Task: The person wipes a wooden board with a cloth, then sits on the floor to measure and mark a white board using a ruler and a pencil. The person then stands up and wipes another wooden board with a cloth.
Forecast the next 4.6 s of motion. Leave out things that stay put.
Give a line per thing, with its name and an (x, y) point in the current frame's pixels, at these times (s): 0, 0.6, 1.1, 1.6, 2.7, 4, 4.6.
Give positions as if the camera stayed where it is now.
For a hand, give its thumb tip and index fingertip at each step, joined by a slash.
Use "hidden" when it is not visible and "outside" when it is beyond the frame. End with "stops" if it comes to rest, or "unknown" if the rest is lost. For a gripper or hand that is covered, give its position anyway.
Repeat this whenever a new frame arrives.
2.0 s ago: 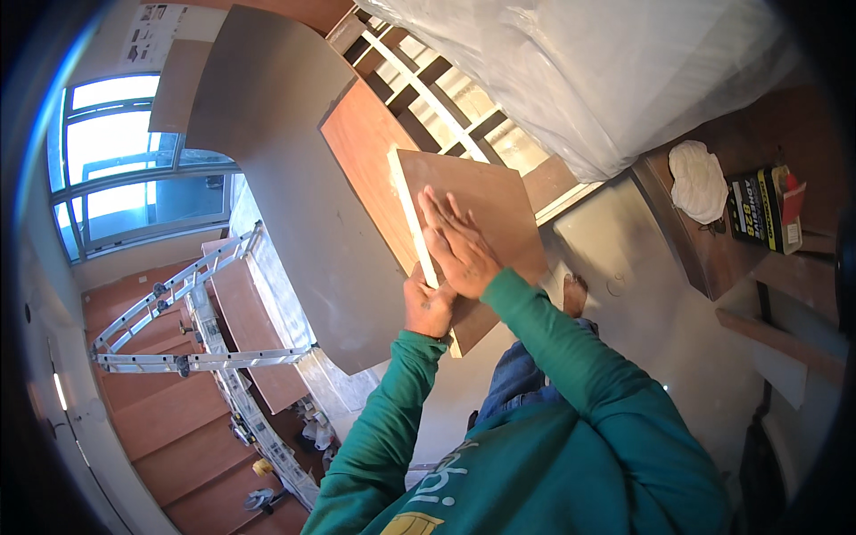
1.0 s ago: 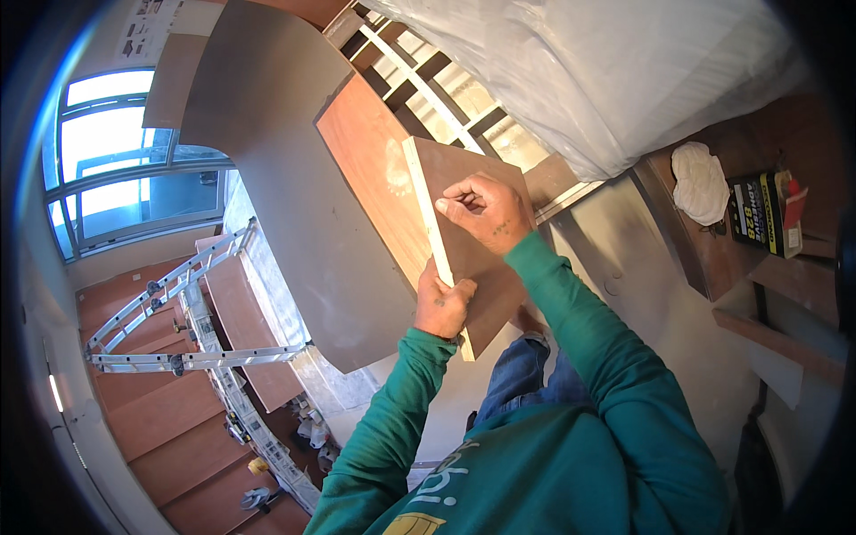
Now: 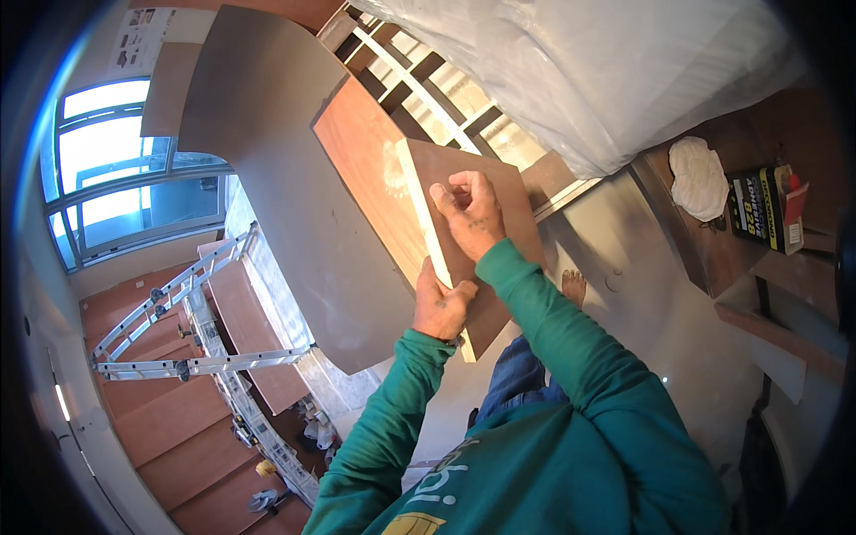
right hand: (430, 187)/(451, 179) (426, 181)/(469, 165) (433, 212)/(475, 190) (430, 198)/(478, 187) (426, 185)/(463, 176) (452, 201)/(479, 183) (450, 212)/(483, 188)

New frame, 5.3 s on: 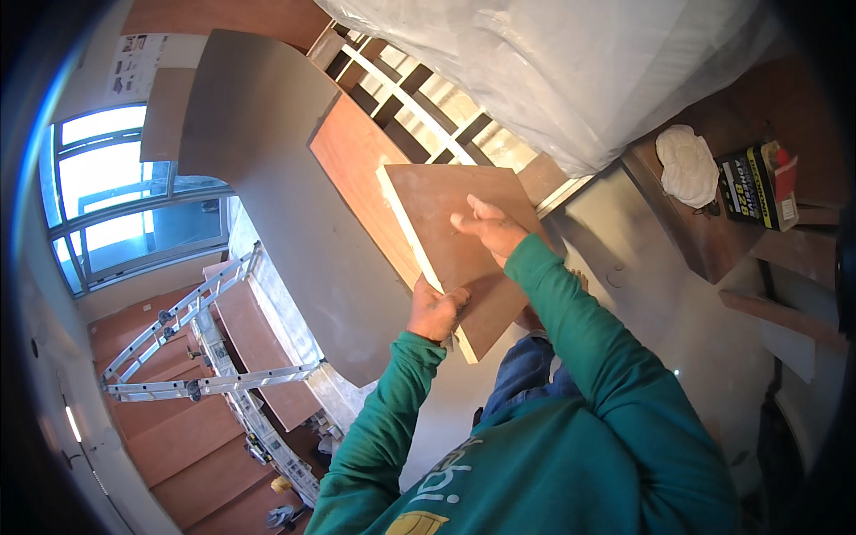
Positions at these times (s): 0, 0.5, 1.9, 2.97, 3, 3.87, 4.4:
small wooden board: (465, 243) (467, 243) (473, 236) (480, 247) (479, 249) (471, 260) (471, 257)
left hand: (465, 288)/(460, 264) (468, 286)/(463, 264) (464, 273)/(462, 264) (473, 284)/(473, 268) (473, 286)/(470, 271) (473, 300)/(471, 292) (466, 306)/(466, 293)
right hand: (444, 211)/(471, 199) (445, 199)/(483, 198) (497, 234)/(504, 217) (427, 207)/(477, 178) (431, 208)/(479, 180) (423, 240)/(467, 192) (436, 259)/(428, 223)

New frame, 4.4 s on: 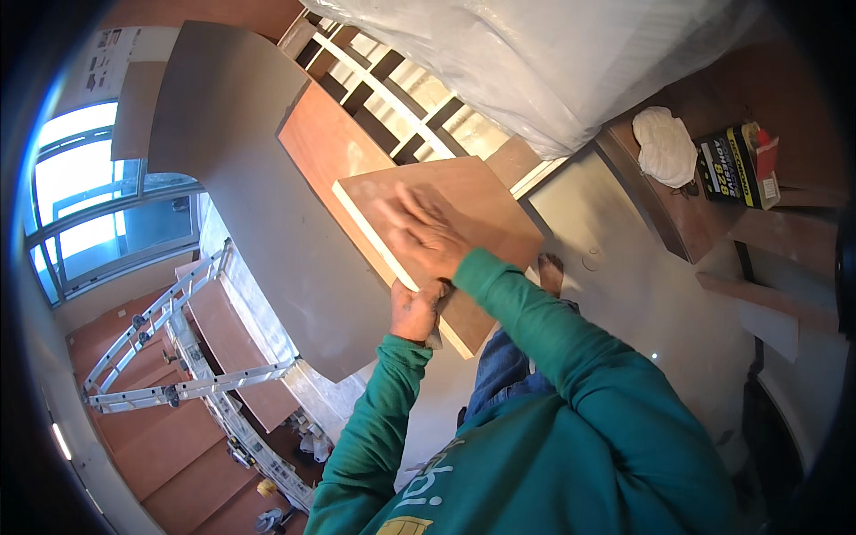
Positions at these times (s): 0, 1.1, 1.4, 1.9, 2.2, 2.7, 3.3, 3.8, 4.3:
small wooden board: (444, 238) (328, 468) (379, 491) (424, 488) (448, 474) (462, 478) (475, 475) (476, 469) (480, 467)
left hand: (440, 289)/(440, 276) outside/(310, 506) (381, 514)/(387, 511) (423, 490)/(432, 489) (453, 484)/(459, 484) (468, 489)/(472, 487) (485, 485)/(488, 485) (490, 479)/(492, 481) (498, 480)/(497, 481)
right hand: (407, 241)/(398, 205) (593, 287)/(603, 280) (623, 259)/(630, 266) (515, 295)/(532, 291) (473, 286)/(491, 285) (468, 346)/(480, 333) (448, 366)/(459, 356) (443, 388)/(454, 376) (455, 395)/(467, 383)

